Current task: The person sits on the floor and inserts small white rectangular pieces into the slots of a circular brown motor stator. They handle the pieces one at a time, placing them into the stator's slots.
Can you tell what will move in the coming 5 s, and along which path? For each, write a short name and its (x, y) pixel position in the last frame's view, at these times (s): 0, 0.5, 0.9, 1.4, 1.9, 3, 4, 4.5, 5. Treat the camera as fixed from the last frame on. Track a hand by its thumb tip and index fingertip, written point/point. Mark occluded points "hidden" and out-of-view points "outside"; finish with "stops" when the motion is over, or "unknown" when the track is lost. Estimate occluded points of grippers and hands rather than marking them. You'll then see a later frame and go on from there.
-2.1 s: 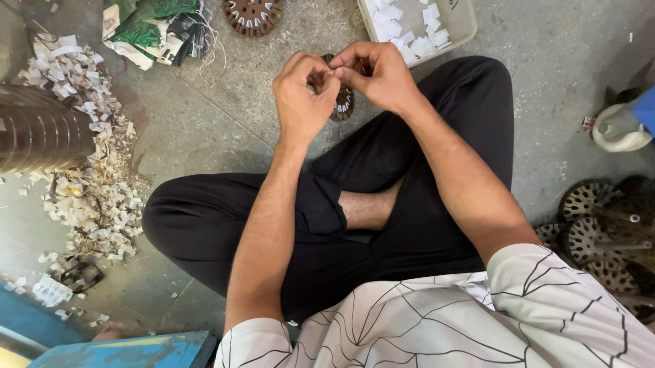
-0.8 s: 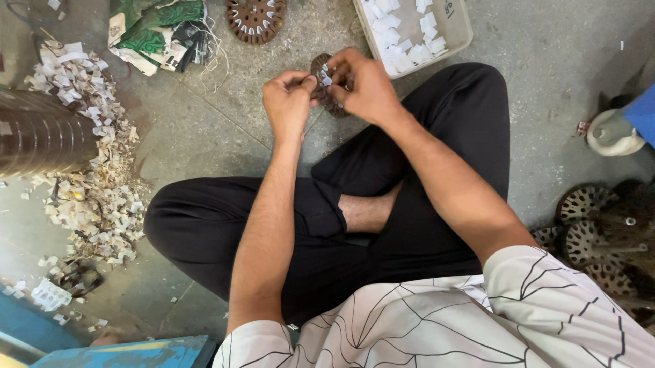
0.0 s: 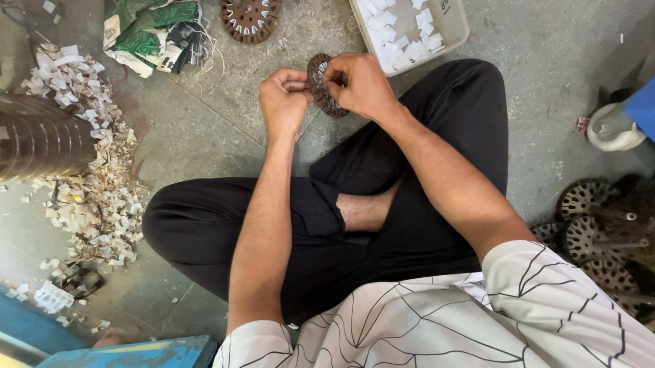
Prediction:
brown slotted motor stator: (325, 85) (334, 82) (340, 83) (340, 82) (361, 70) (285, 14) stops
small white insulation piece: (324, 86) (333, 79) (340, 75) (339, 71) hidden hidden hidden hidden hidden
left hand: (310, 96)/(307, 76) (319, 94)/(317, 72) (327, 90)/(326, 72) (325, 85)/(325, 72) (329, 81)/(324, 73) (312, 66)/(295, 42) (364, 170)/(349, 163) (394, 202)/(384, 193) (431, 219)/(425, 207)
right hand: (329, 86)/(328, 80) (336, 82)/(338, 74) (347, 81)/(345, 75) (343, 76)/(348, 73) (366, 67)/(381, 73) (366, 3)/outside outside outside (582, 88)/(581, 82)

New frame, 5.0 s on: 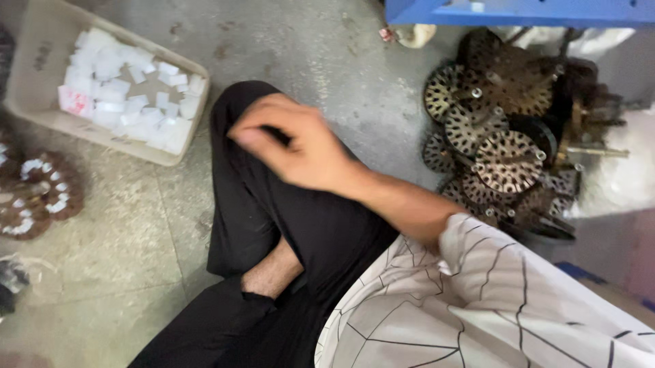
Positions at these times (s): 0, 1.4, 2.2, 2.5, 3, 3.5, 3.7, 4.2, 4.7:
brown slotted motor stator: (509, 162) (219, 232) (56, 290) (65, 280) (96, 252) (85, 274) (86, 274) (150, 269) (149, 280)
left hand: (324, 231)/(315, 223) (163, 345)/(89, 333) (24, 308)/(92, 275) (45, 299)/(100, 280) (20, 319)/(68, 301) (38, 324)/(37, 303) (22, 326)/(44, 268) (72, 284)/(120, 248) (82, 286)/(92, 251)
right hand: (246, 139)/(243, 134) (224, 191)/(216, 186) (55, 265)/(81, 264) (69, 255)/(92, 254) (111, 234)/(106, 228) (63, 242)/(55, 249) (53, 253)/(46, 246) (45, 356)/outside (9, 276)/outside

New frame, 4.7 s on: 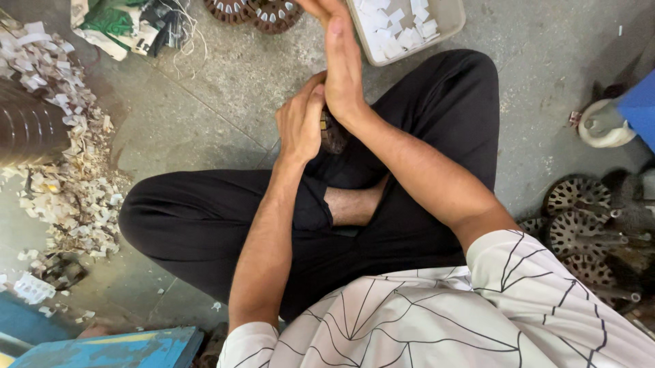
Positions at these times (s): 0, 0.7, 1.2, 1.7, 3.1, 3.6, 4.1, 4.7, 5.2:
brown slotted motor stator: (332, 129) (250, 100) (319, 129) (310, 107) stops
left hand: (316, 88)/(326, 71) (209, 96)/(234, 82) (308, 90)/(309, 90) (292, 76)/(292, 75) (305, 75)/(303, 68) (307, 78)/(303, 73) (297, 78)/(296, 78) (303, 75)/(304, 76) (299, 73)/(297, 70)
right hand: (330, 32)/outside (269, 99)/(267, 56) (310, 48)/outside unknown

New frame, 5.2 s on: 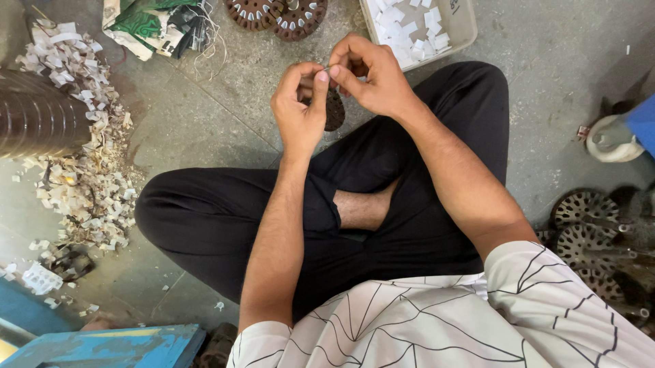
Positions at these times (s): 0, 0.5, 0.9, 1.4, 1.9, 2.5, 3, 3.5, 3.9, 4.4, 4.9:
brown slotted motor stator: (332, 106) (330, 105) (327, 106) (320, 91) stops
small white insulation piece: (326, 68) (326, 81) (323, 73) (319, 79) (317, 83) (318, 82) (319, 86) stops
left hand: (323, 73)/(320, 70) (321, 82)/(319, 84) (316, 85)/(311, 77) (309, 82)/(305, 76) (304, 80)/(307, 73) (304, 81)/(307, 73) (306, 99)/(306, 76) (303, 98)/(305, 76) (304, 91)/(304, 74) (307, 91)/(306, 77) (304, 90)/(303, 84)
right hand: (330, 69)/(335, 67) (328, 79)/(334, 77) (327, 78)/(325, 67) (326, 83)/(322, 71) (324, 85)/(320, 77) (327, 82)/(326, 76) (323, 88)/(324, 84) (324, 89)/(325, 84) (322, 86)/(321, 83) (321, 80)/(325, 80) (321, 79)/(323, 79)

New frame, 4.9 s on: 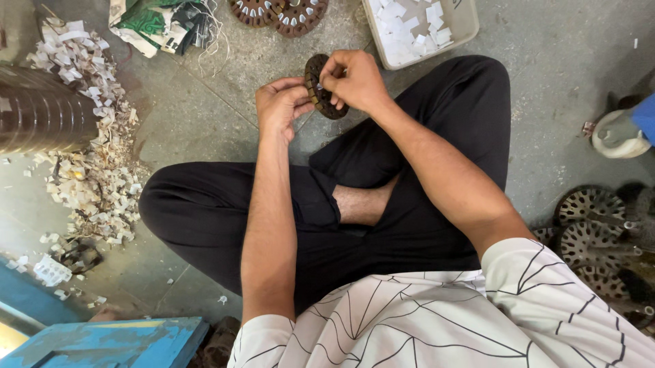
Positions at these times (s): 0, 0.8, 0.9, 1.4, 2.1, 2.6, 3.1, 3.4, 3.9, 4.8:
bunch of white insulation pieces: hidden hidden hidden hidden hidden hidden hidden hidden (404, 34) (344, 80)
left hand: (306, 87)/(306, 81) (305, 88)/(305, 79) (306, 89)/(306, 77) (306, 92)/(305, 73) (290, 86)/(296, 70) (301, 79)/(297, 72) (302, 79)/(298, 72) (298, 76)/(296, 70) (310, 70)/(305, 60) (320, 69)/(313, 59)
right hand: (323, 76)/(325, 75) (329, 243)/(328, 240) (323, 155)/(321, 145) (323, 80)/(320, 73) (403, 53)/(410, 14) (391, 54)/(390, 34) (385, 64)/(382, 34) (384, 62)/(384, 38) (391, 23)/(392, 12) (336, 60)/(326, 57)

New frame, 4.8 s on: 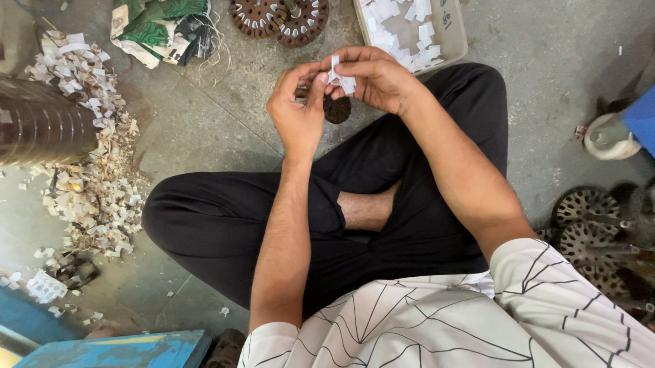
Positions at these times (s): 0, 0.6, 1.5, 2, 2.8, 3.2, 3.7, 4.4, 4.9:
brown slotted motor stator: (335, 102) (329, 92) (330, 99) (331, 98) (331, 98) (331, 99) (333, 99) (326, 95) (323, 90)
small white insulation piece: (332, 78) (313, 77) (321, 71) (315, 69) (319, 69) (319, 81) (321, 70) (320, 84) (322, 86)
small white insulation piece: (335, 62) (322, 52) stops
bunch of white insulation pieces: (347, 84) (362, 85) (358, 89) hidden hidden hidden hidden hidden hidden
left hand: (324, 74)/(318, 64) (300, 73)/(297, 64) (318, 76)/(316, 73) (313, 74)/(310, 72) (316, 73)/(315, 69) (317, 83)/(315, 85) (317, 82)/(315, 76) (314, 80)/(311, 82) (307, 85)/(308, 84)
right hand: (340, 65)/(329, 63) (357, 33)/(370, 69) (337, 60)/(338, 68) (328, 63)/(330, 67) (325, 70)/(327, 66) (323, 81)/(328, 79) (327, 76)/(325, 63) (327, 86)/(325, 79) (326, 92)/(323, 78)

